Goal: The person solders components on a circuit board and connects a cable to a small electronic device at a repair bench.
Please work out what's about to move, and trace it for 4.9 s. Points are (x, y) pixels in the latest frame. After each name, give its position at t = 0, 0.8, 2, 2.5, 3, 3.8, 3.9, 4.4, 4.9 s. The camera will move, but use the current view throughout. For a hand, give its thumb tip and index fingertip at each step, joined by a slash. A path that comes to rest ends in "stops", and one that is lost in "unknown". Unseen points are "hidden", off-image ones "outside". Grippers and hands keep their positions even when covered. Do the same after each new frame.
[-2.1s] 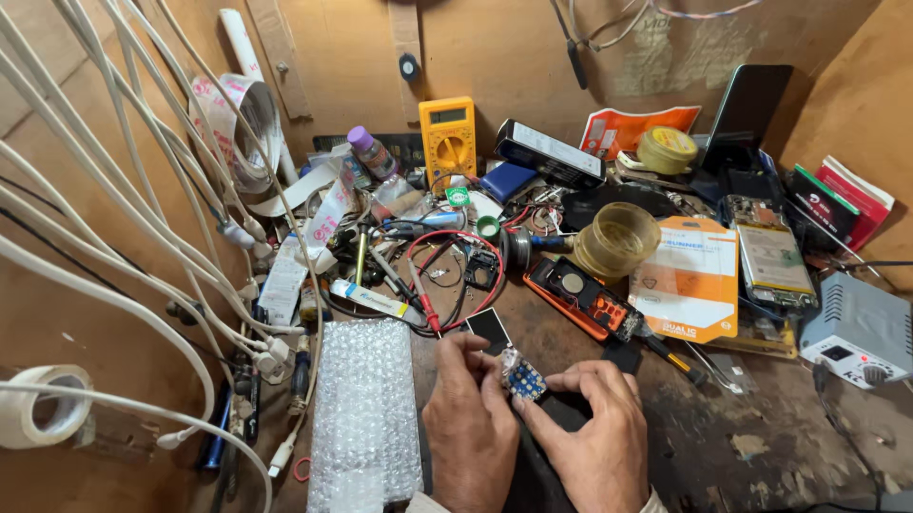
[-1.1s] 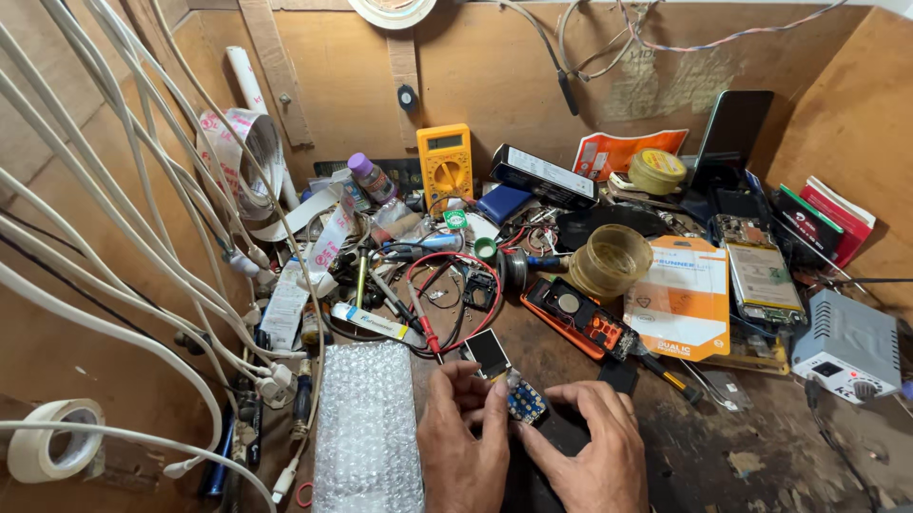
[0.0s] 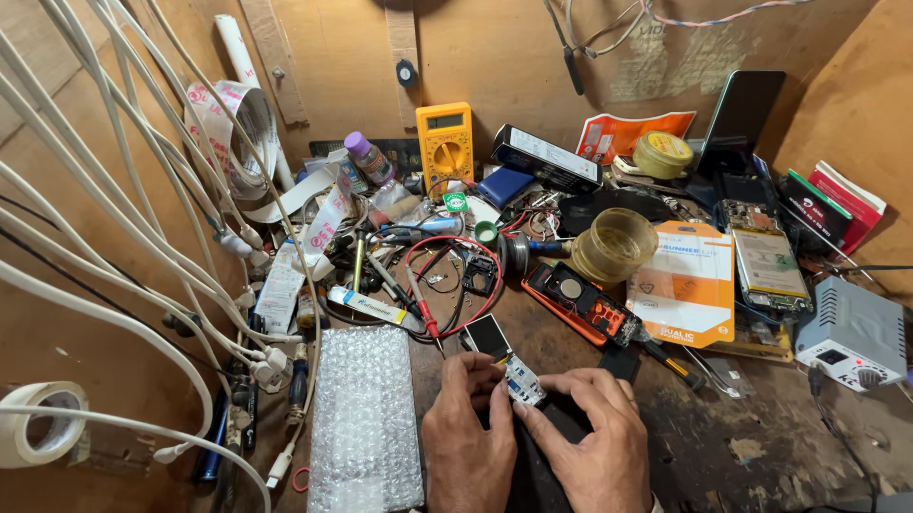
left hand: (502, 385)/(484, 357) (508, 388)/(484, 356) (505, 387)/(484, 359) (497, 387)/(480, 361) (540, 415)/(516, 364) (494, 369)/(488, 361) (496, 370)/(488, 362) (503, 380)/(501, 371) (504, 379)/(500, 370)
right hand: (524, 411)/(544, 381) (523, 415)/(529, 371) (523, 414)/(530, 375) (527, 408)/(549, 376) (570, 395)/(565, 377) (541, 404)/(542, 375) (540, 408)/(537, 375) (545, 414)/(530, 371) (548, 413)/(532, 366)

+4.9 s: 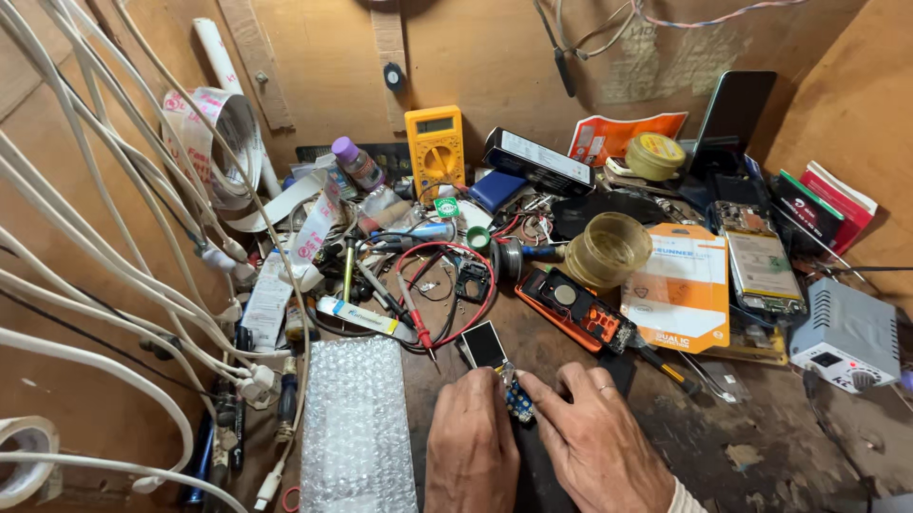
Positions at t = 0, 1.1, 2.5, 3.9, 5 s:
left hand: (500, 389)/(497, 380) (505, 387)/(500, 386) (513, 431)/(477, 370) (515, 419)/(469, 364) (519, 415)/(458, 348)
right hand: (546, 422)/(528, 374) (558, 436)/(542, 395) (536, 395)/(560, 401) (549, 369)/(556, 351) (554, 364)/(553, 334)

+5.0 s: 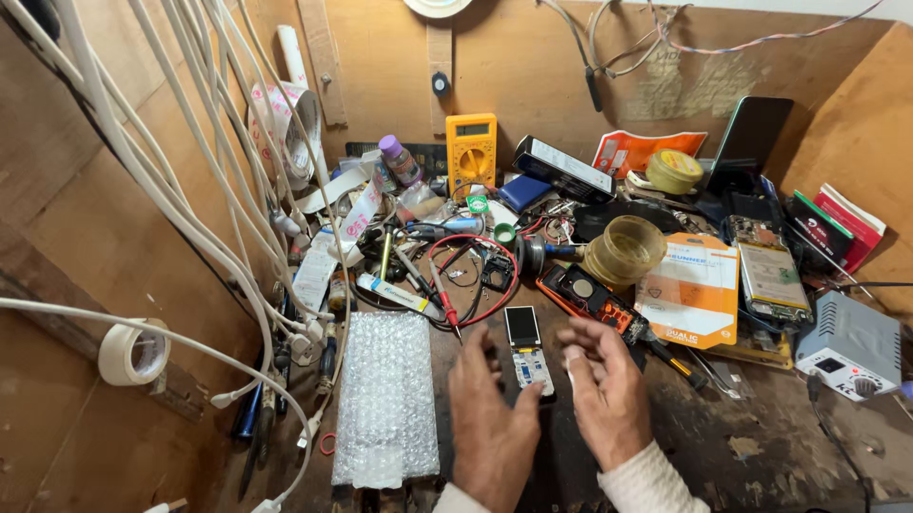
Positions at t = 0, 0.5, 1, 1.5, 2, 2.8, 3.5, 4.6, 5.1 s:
phone circuit board with small screen: (528, 352) (529, 354) (529, 358) (524, 359) (542, 315) (539, 298) (513, 311) (521, 323) (519, 319)
flat black phone battery: (626, 362) (626, 362) (626, 362) (626, 362) (626, 362) (626, 362) (625, 352) (572, 314) (542, 317)
left hand: (537, 387)/(486, 323) (514, 372)/(508, 374) (526, 374)/(516, 386) (521, 371)/(522, 383) (525, 342)/(534, 286) (546, 316)/(541, 273) (492, 293)/(505, 272) (513, 312)/(522, 289) (514, 320)/(519, 297)
right hand: (571, 346)/(572, 321) (549, 371)/(562, 388) (541, 383)/(560, 397) (552, 376)/(549, 393) (571, 313)/(572, 326) (650, 314)/(644, 329) (611, 366)/(652, 372) (596, 329)/(590, 308) (565, 327)/(559, 314)

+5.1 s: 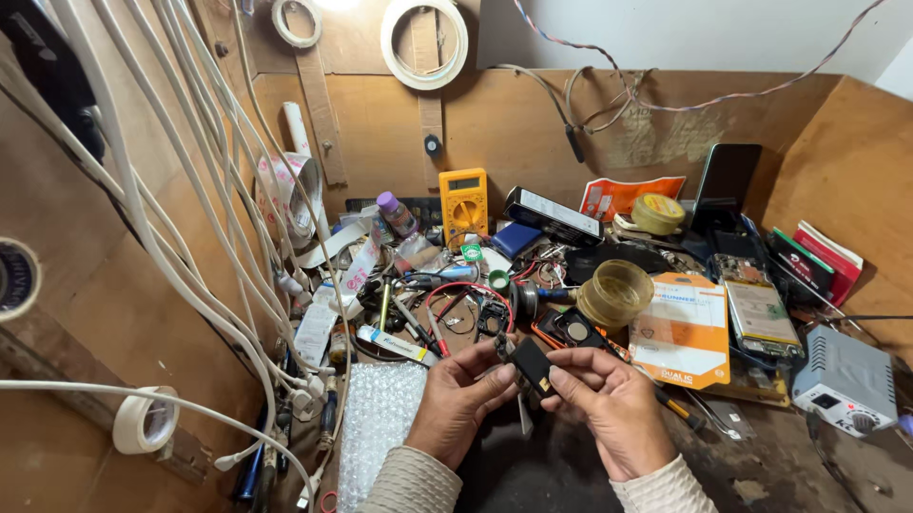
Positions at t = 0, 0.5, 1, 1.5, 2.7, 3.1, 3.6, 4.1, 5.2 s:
phone circuit board with small screen: (512, 370) (512, 375) (514, 371) (518, 372) (521, 375) (523, 374) (521, 373) (522, 376) (534, 371)
left hand: (507, 372)/(512, 348) (511, 373)/(514, 349) (515, 380)/(524, 346) (521, 388)/(526, 348) (522, 385)/(522, 347) (524, 386)/(521, 343) (518, 384)/(516, 343) (516, 386)/(519, 342) (544, 387)/(533, 331)
right hand: (558, 376)/(552, 362) (540, 392)/(538, 364) (530, 400)/(542, 365) (536, 404)/(545, 366) (532, 399)/(538, 366) (539, 399)/(535, 360) (540, 384)/(532, 356) (537, 385)/(535, 356) (576, 369)/(561, 356)

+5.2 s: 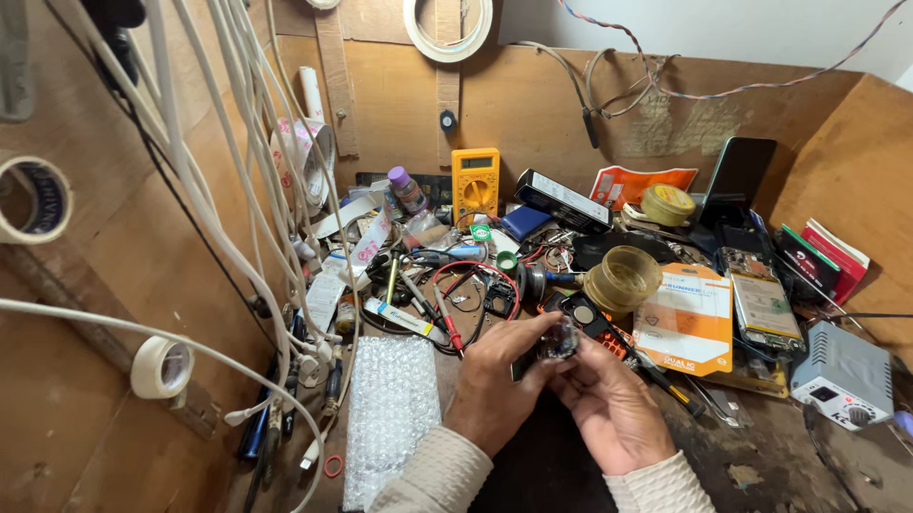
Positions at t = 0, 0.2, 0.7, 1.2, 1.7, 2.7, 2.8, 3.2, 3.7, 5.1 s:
phone circuit board with small screen: (548, 348) (559, 345) (565, 352) (572, 356) (573, 357) (570, 357) (569, 357) stops
left hand: (559, 363)/(553, 306) (574, 371)/(554, 295) (544, 327)/(560, 323) (558, 346)/(574, 333) stops
right hand: (589, 348)/(574, 336) (601, 348)/(584, 338) (617, 356)/(592, 336) (627, 356)/(598, 336) (627, 356)/(599, 337) (622, 355)/(595, 338) (621, 356)/(594, 337) (620, 356)/(590, 337) stops

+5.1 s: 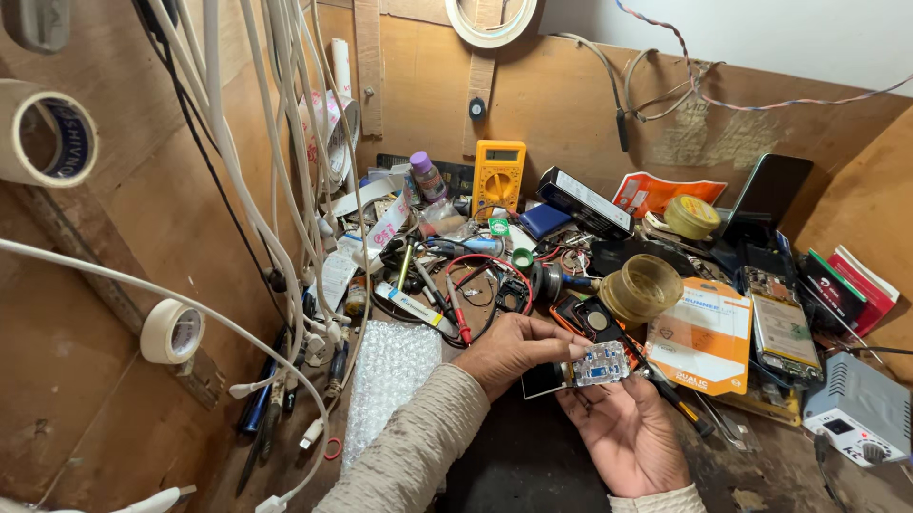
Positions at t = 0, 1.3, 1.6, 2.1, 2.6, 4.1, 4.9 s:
phone circuit board with small screen: (576, 369) (570, 351) stops
left hand: (575, 353)/(586, 349) (563, 336)/(577, 330) stops
right hand: (632, 375)/(600, 352) (619, 350)/(586, 331) (619, 352)/(587, 332) (621, 352)/(589, 333) (622, 350)/(588, 332) (627, 349)/(598, 330) (629, 355)/(599, 330)

